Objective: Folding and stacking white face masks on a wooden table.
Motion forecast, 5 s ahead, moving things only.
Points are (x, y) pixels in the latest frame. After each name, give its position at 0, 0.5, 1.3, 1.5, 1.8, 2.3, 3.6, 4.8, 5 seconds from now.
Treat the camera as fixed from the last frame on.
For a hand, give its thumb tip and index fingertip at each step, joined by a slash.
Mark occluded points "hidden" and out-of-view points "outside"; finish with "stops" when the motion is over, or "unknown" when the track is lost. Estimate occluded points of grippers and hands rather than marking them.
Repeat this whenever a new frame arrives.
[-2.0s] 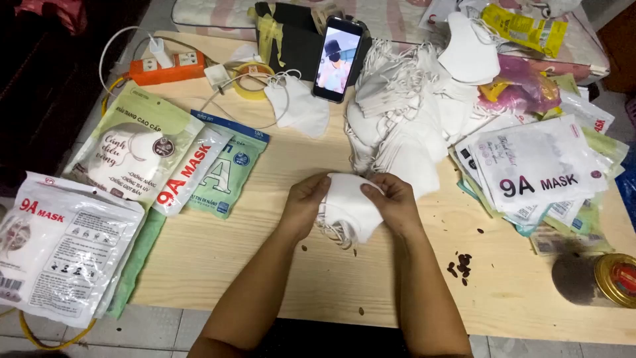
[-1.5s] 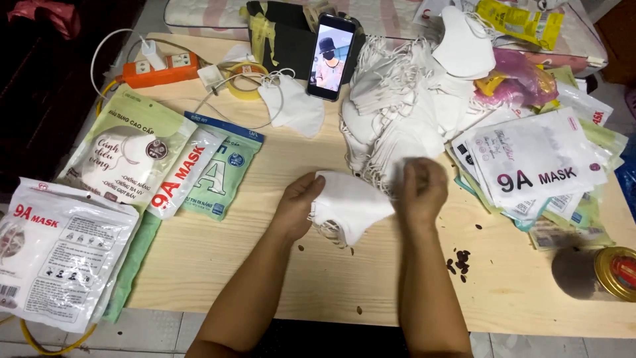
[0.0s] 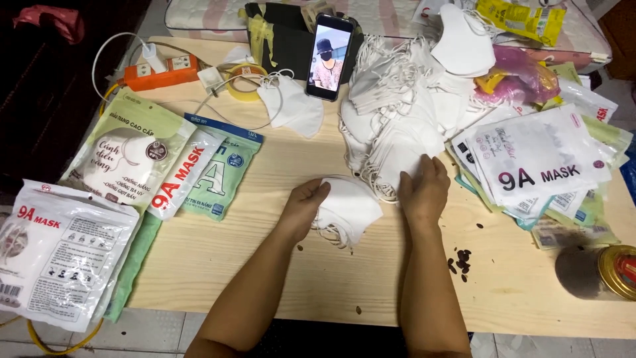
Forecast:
white face mask: (410, 164) (406, 158) (336, 185) (304, 169) (304, 169) (308, 169) (321, 181) (305, 167) (302, 168)
left hand: (331, 182)/(336, 180) (328, 183)/(332, 180) (307, 171)/(312, 165) (283, 161)/(289, 155) (282, 161)/(289, 154) (285, 161)/(291, 157) (295, 161)/(301, 158) (273, 162)/(277, 158) (272, 159)/(276, 156)
right hand: (405, 175)/(425, 158) (422, 164)/(433, 163) (377, 170)/(377, 169) (335, 208)/(350, 178) (332, 210)/(348, 185) (346, 211)/(363, 178) (414, 166)/(429, 157) (335, 204)/(343, 192) (349, 204)/(355, 191)

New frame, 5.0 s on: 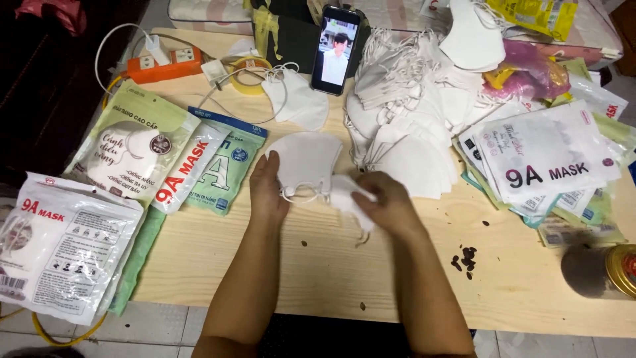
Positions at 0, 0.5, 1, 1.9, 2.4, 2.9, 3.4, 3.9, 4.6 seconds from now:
white face mask: (415, 168) (415, 168) (415, 168) (400, 164) (347, 202) hidden hidden hidden hidden
white face mask: hidden hidden hidden hidden (412, 162) (406, 162) (398, 166) (343, 198) hidden
left hand: (275, 151)/(279, 149) (323, 168)/(329, 162) (330, 174)/(335, 169) (329, 171)/(334, 165) (338, 180)/(341, 171) (333, 176)/(338, 168) (325, 172)/(329, 165) (332, 175)/(336, 167) (324, 176)/(320, 150)
right hand: (352, 197)/(359, 184) (346, 191)/(352, 175) (339, 186)/(350, 177) (422, 156)/(431, 155) (349, 185)/(355, 177) (410, 167)/(430, 150) (429, 156)/(435, 152) (355, 178)/(356, 170) (403, 165)/(408, 164)

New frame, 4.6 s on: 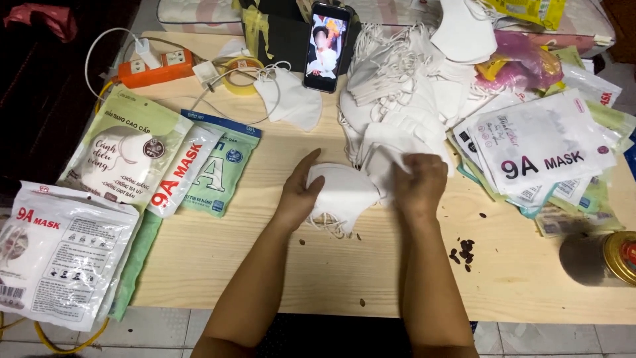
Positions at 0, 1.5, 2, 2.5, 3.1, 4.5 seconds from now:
stack of white face masks: (343, 196) (340, 196) (345, 208) (350, 207) (346, 202) (341, 200)
white face mask: hidden (414, 152) (348, 206) (352, 206) hidden hidden
white face mask: hidden hidden (389, 152) (389, 152) (401, 159) (342, 195)
left hand: (321, 178)/(316, 152) (320, 170)/(326, 166) (327, 175)/(337, 175) (331, 184)/(336, 183) (327, 177)/(331, 175) (327, 173)/(329, 169)
right hand: (400, 163)/(405, 162) (432, 153)/(437, 152) (349, 191)/(354, 183) (393, 159)/(422, 132) (432, 152)/(441, 151) (362, 176)/(363, 172)

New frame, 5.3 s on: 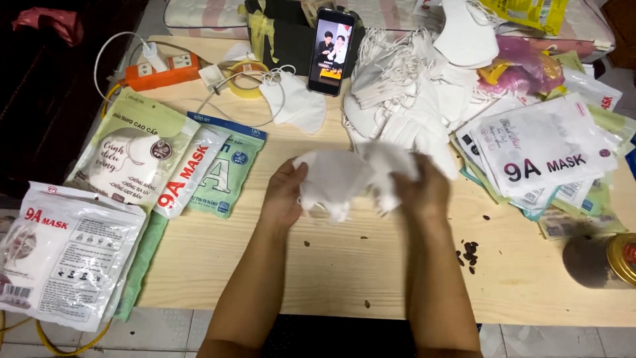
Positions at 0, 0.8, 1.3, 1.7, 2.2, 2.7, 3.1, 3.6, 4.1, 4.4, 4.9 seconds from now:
stack of white face masks: (333, 179) (344, 194) (343, 202) (348, 200) (346, 198) (344, 197) (345, 200) (347, 198) (347, 197) (346, 197) (345, 204)
white face mask: (390, 169) (409, 165) (345, 199) hidden hidden hidden hidden hidden hidden hidden hidden
white face mask: hidden hidden (408, 167) (408, 167) (408, 167) (408, 167) (408, 167) (404, 167) (403, 167) (403, 168) (347, 202)
left hand: (307, 165)/(309, 156) (323, 174)/(326, 166) (332, 178)/(333, 169) (329, 180)/(335, 170) (326, 177)/(332, 169) (325, 175)/(327, 168) (324, 175)/(325, 167) (326, 186)/(333, 176) (329, 185)/(333, 175) (330, 179)/(332, 174) (330, 175)/(334, 175)
right hand: (394, 178)/(411, 155) (438, 158)/(444, 157) (365, 186)/(366, 176) (465, 257)/(465, 248) (473, 252)/(467, 260) unknown

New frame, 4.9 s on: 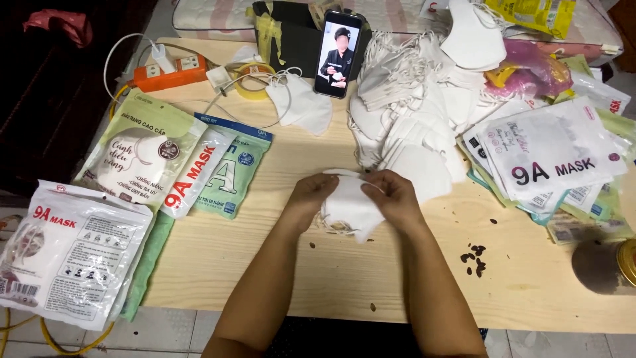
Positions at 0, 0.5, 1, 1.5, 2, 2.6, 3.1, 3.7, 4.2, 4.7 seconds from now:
white face mask: (419, 171) (410, 165) (414, 169) (359, 203) (355, 205) hidden hidden hidden hidden hidden
white face mask: hidden hidden hidden hidden (416, 165) (406, 168) (394, 178) (356, 203) hidden hidden
white face mask: hidden hidden hidden hidden hidden hidden hidden (415, 167) (405, 170) (387, 189)
left hand: (337, 176)/(341, 176) (334, 178)/(337, 171) (326, 172)/(332, 166) (331, 172)/(341, 170) (341, 180)/(348, 175) (341, 181)/(348, 180) (338, 179)/(346, 177) stops
right hand: (365, 188)/(366, 179) (412, 170)/(441, 149) (431, 162)/(437, 161) (371, 183)/(375, 175) (369, 178)/(370, 175) (417, 173)/(431, 160) (416, 164)/(423, 161) (376, 178)/(376, 174) (417, 173)/(431, 163) (400, 172)/(409, 164)

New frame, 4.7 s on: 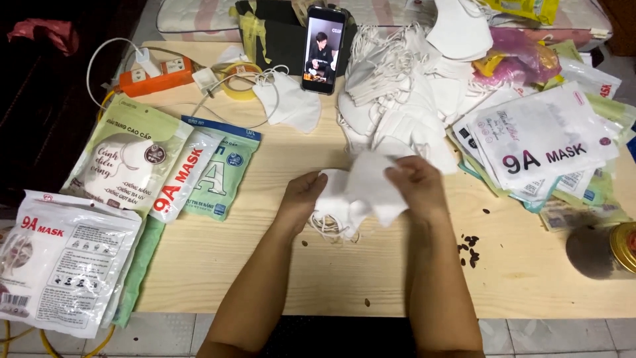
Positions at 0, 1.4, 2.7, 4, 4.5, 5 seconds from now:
white face mask: hidden (385, 167) (351, 202) hidden hidden hidden
white face mask: hidden hidden (408, 166) (363, 190) (360, 190) (357, 192)
right hand: (388, 167)/(396, 158) (414, 153)/(420, 152) (414, 172)/(442, 150) (373, 171)/(380, 167) (369, 172)/(373, 168) (370, 174)/(380, 167)

